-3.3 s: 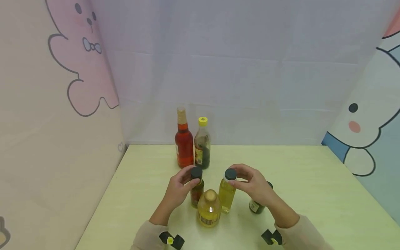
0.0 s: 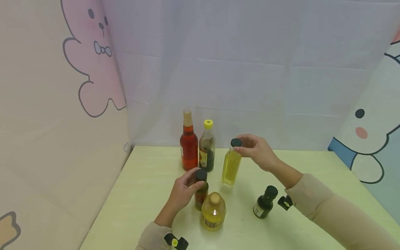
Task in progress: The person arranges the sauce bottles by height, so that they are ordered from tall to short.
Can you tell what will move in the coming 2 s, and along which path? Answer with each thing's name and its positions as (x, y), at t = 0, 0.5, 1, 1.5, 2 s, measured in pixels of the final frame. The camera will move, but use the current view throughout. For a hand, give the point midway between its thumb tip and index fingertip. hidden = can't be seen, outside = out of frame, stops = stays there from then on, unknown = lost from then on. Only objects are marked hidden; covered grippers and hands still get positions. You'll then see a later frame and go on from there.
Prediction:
slim clear bottle of yellow oil with dark cap: (232, 164) (233, 158) (232, 153) (230, 148) (227, 149)
right hand: (234, 145) (234, 141) (233, 135) (231, 131) (228, 131)

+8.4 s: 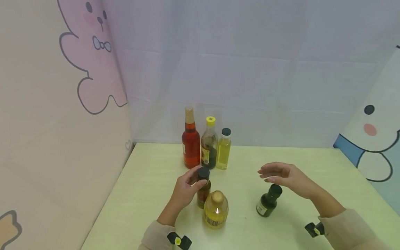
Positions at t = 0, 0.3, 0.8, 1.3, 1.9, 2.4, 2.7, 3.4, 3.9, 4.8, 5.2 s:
small oil bottle with red label and black cap: (204, 190) (203, 190) (203, 190) (203, 190) (202, 188) (202, 188) (201, 186) (204, 178) (213, 170) (227, 160) (232, 158)
left hand: (204, 174) (204, 174) (204, 174) (205, 174) (203, 173) (202, 171) (202, 169) (206, 159) (215, 151) (232, 139) (238, 136)
right hand: (264, 174) (268, 180) (271, 187) (272, 189) stops

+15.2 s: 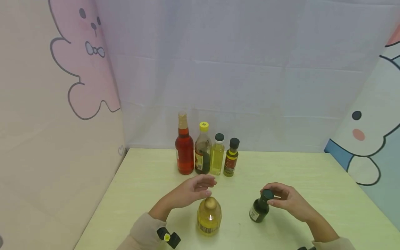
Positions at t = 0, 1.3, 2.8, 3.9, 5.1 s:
round yellow oil bottle with gold cap: (209, 216) (209, 216) (211, 207) (219, 190) (237, 177)
left hand: (212, 186) (213, 204) (213, 194) (223, 176) (244, 163)

